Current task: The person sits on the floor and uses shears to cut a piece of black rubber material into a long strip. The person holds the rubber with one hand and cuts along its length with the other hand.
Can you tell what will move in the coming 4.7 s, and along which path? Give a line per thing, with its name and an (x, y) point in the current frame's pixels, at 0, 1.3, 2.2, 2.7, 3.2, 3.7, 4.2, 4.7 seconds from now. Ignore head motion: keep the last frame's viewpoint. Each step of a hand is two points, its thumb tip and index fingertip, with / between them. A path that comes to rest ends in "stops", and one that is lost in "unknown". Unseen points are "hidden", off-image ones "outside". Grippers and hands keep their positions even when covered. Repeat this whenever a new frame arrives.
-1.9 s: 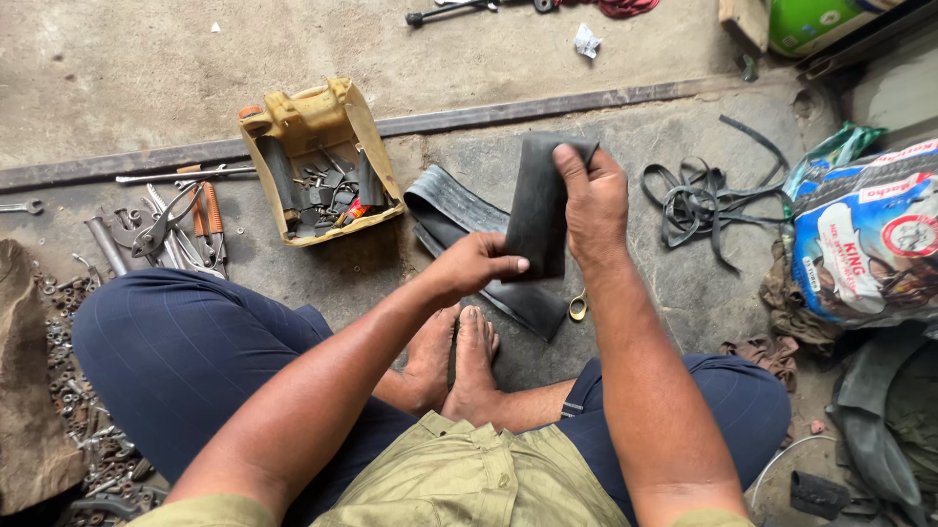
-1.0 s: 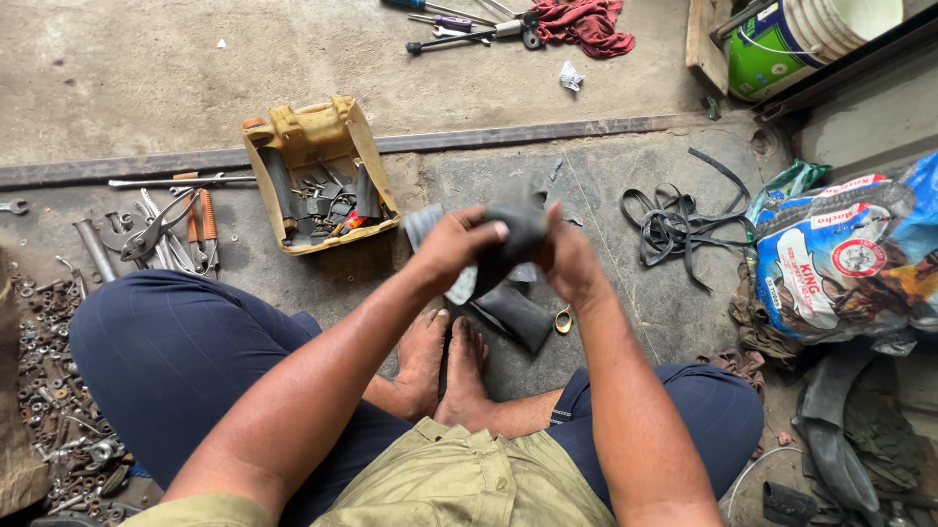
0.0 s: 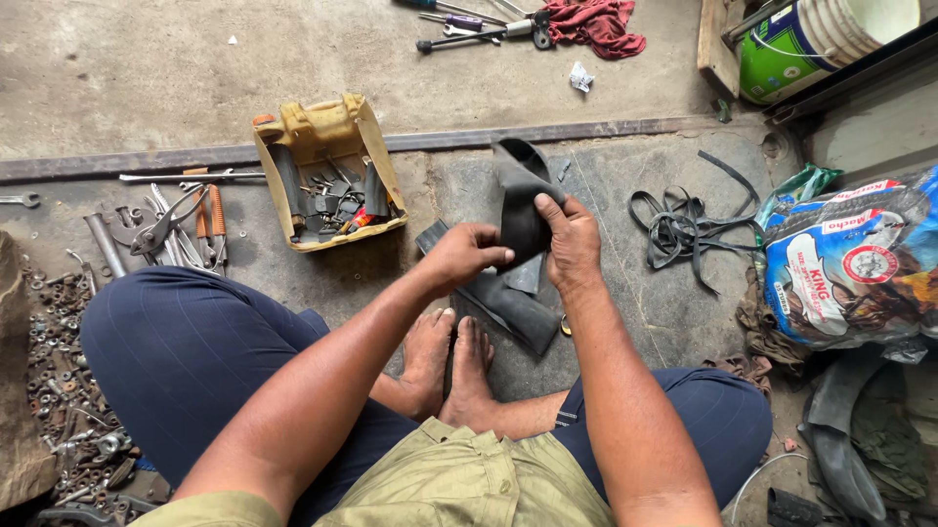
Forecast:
black rubber inner-tube sheet: (522, 220) (516, 240) (503, 220) (504, 219) (509, 213) (502, 211) (500, 203) (494, 197)
left hand: (514, 253)/(514, 254) (508, 241)/(512, 231) (486, 208)/(489, 215) (490, 215)/(495, 212) (500, 234)/(504, 225) (507, 257)/(508, 252) (487, 221)/(494, 217) (465, 198)/(465, 172)
right hand: (543, 193)/(539, 188) (542, 208)/(519, 214) (492, 249)/(488, 241) (508, 231)/(495, 232) (536, 206)/(516, 211) (524, 205)/(518, 200) (501, 231)/(497, 223) (586, 252)/(593, 248)

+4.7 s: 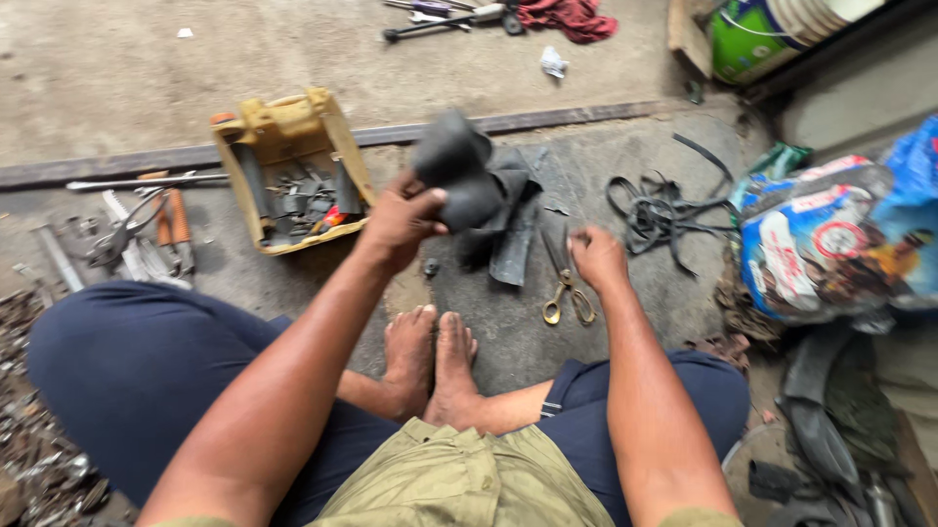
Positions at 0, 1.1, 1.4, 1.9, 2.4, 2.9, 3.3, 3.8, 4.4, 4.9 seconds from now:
black rubber inner-tube sheet: (472, 193) (457, 199) (446, 198) (458, 200) stops
brass-handled shears: (564, 278) (557, 257) (509, 222) (438, 285) (432, 281) (427, 277) (430, 275) (430, 276) (430, 277) (442, 272)
left hand: (442, 196)/(441, 169) (431, 190)/(429, 176) (416, 179)/(411, 159) (430, 196)/(430, 172) (433, 206)/(439, 183) (434, 211)/(439, 188) (435, 214)/(439, 192) (435, 215)/(440, 193) (431, 212)/(437, 192) (442, 222)/(447, 201)
right hand: (567, 245)/(575, 240) (543, 292)/(558, 294) (521, 266)/(530, 249) (448, 330)/(454, 316) (437, 321)/(454, 310) stops

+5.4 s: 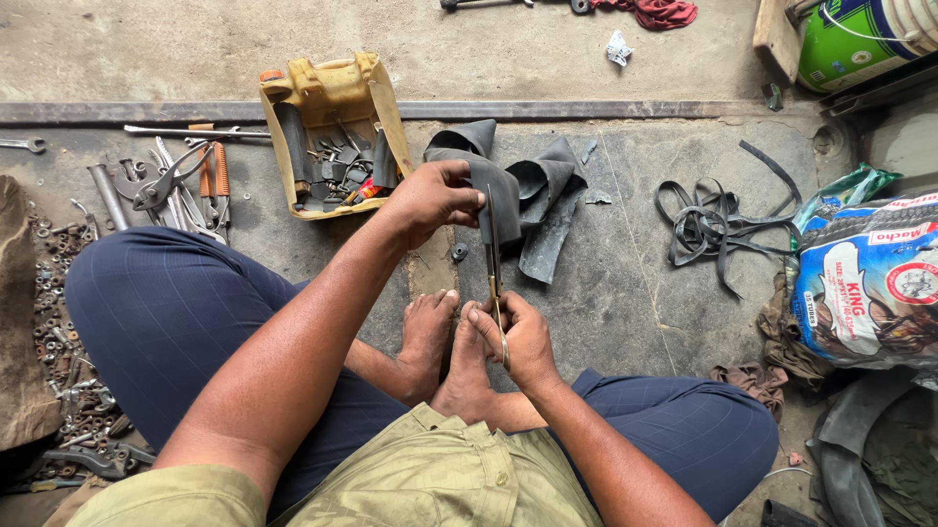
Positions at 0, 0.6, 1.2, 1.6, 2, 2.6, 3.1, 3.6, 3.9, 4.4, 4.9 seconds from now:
left hand: (482, 200)/(490, 189) (483, 205)/(492, 194) (488, 212)/(495, 200) (485, 201)/(493, 194) (487, 212)/(495, 199) (487, 208)/(495, 193) (484, 206)/(484, 169) (482, 199)/(491, 193) (480, 197)/(488, 191) (490, 220)/(498, 202) (485, 205)/(490, 202)

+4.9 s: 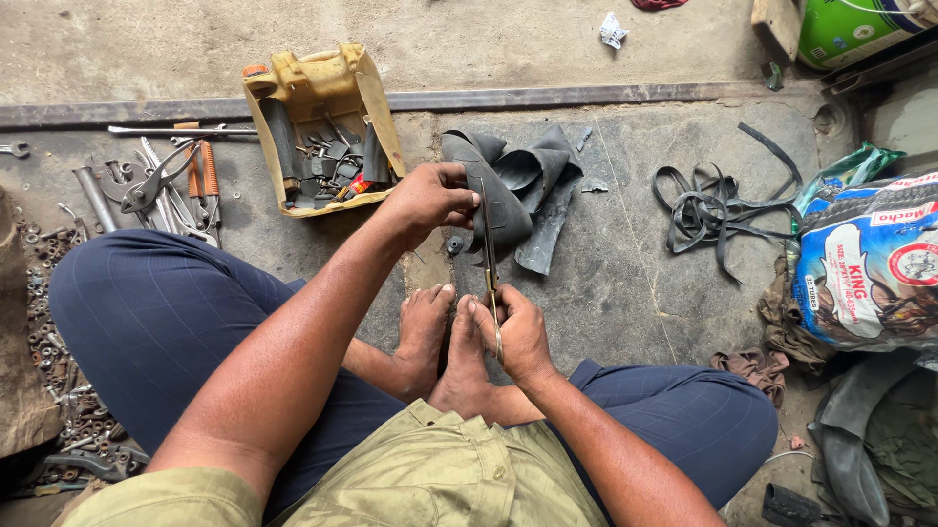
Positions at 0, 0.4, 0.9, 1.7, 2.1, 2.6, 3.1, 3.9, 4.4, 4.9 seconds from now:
left hand: (478, 197)/(484, 194) (482, 207)/(488, 194) (481, 207)/(486, 195) (484, 212)/(489, 196) (470, 191)/(476, 181) (479, 206)/(482, 175) (475, 194)/(480, 185) (483, 208)/(487, 193) (474, 193)/(480, 182) (484, 212)/(496, 184)

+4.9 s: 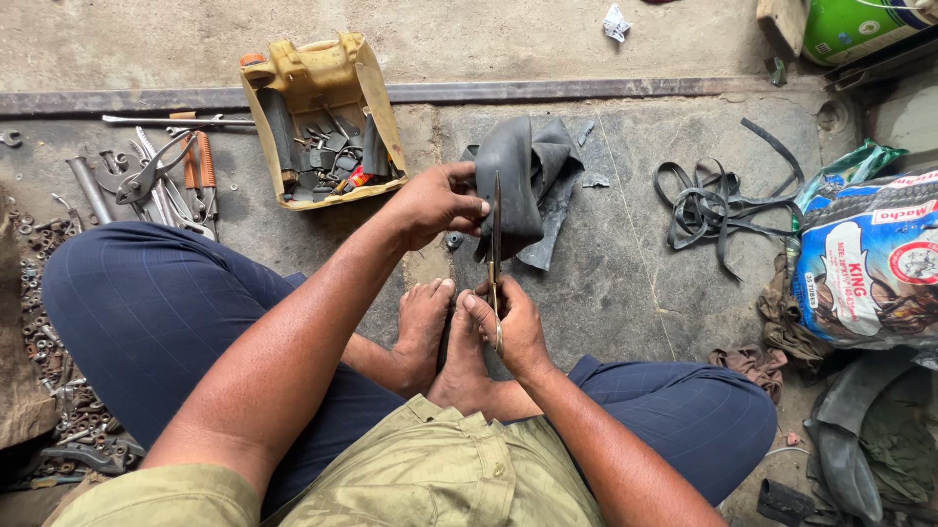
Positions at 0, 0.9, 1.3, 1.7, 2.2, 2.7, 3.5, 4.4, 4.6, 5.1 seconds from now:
left hand: (485, 207)/(497, 179) (479, 193)/(487, 157) (493, 200)/(497, 152) (487, 195)/(497, 178) (479, 190)/(487, 175) (476, 186)/(484, 163) (479, 191)/(489, 163) (479, 202)/(490, 182) (483, 208)/(491, 188) (476, 195)/(487, 180)

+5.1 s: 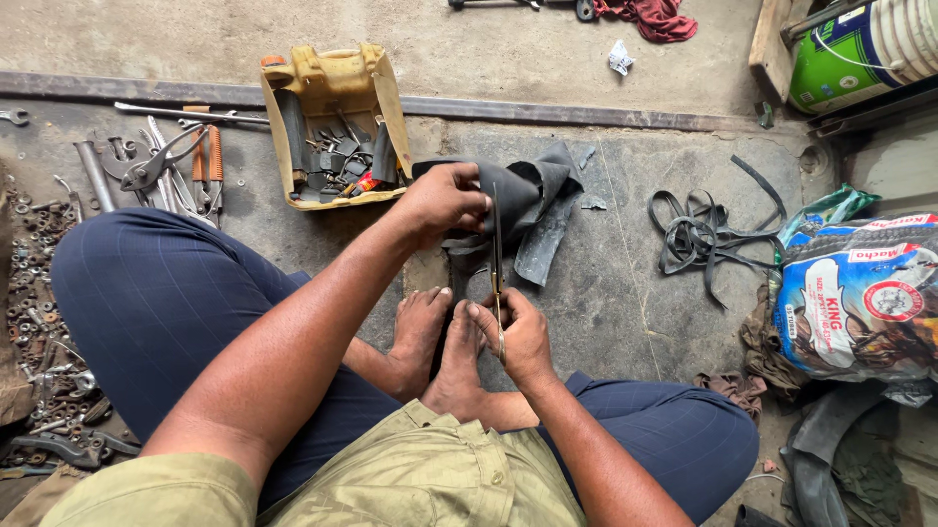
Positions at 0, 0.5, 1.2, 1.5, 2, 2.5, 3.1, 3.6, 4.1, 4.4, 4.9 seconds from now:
black rubber inner-tube sheet: (513, 202) (516, 203) (521, 211) (517, 210) (520, 212) (513, 206) (516, 207) (542, 167) (526, 208) (519, 204) (511, 211)
brass-handled shears: (495, 274) (498, 273) (500, 277) (497, 276) (499, 277) (493, 276) (497, 275) (516, 272) (500, 272) (496, 265) (486, 267)
left hand: (488, 203)/(499, 190) (493, 215)/(498, 201) (497, 217)/(507, 205) (491, 195)/(501, 192) (495, 204)/(504, 195) (489, 195)/(498, 185) (488, 211)/(496, 187) (507, 189)/(509, 126) (497, 215)/(505, 174) (490, 206)/(491, 161) (480, 193)/(486, 185)
right hand: (469, 308)/(486, 311) (473, 305)/(485, 312) (475, 306)/(487, 310) (473, 310)/(489, 313) (472, 305)/(486, 312) (472, 309)/(485, 314) (475, 307)/(489, 311) (485, 306)/(504, 296) (468, 304)/(483, 298) (464, 299)/(482, 292) (459, 297)/(472, 298)

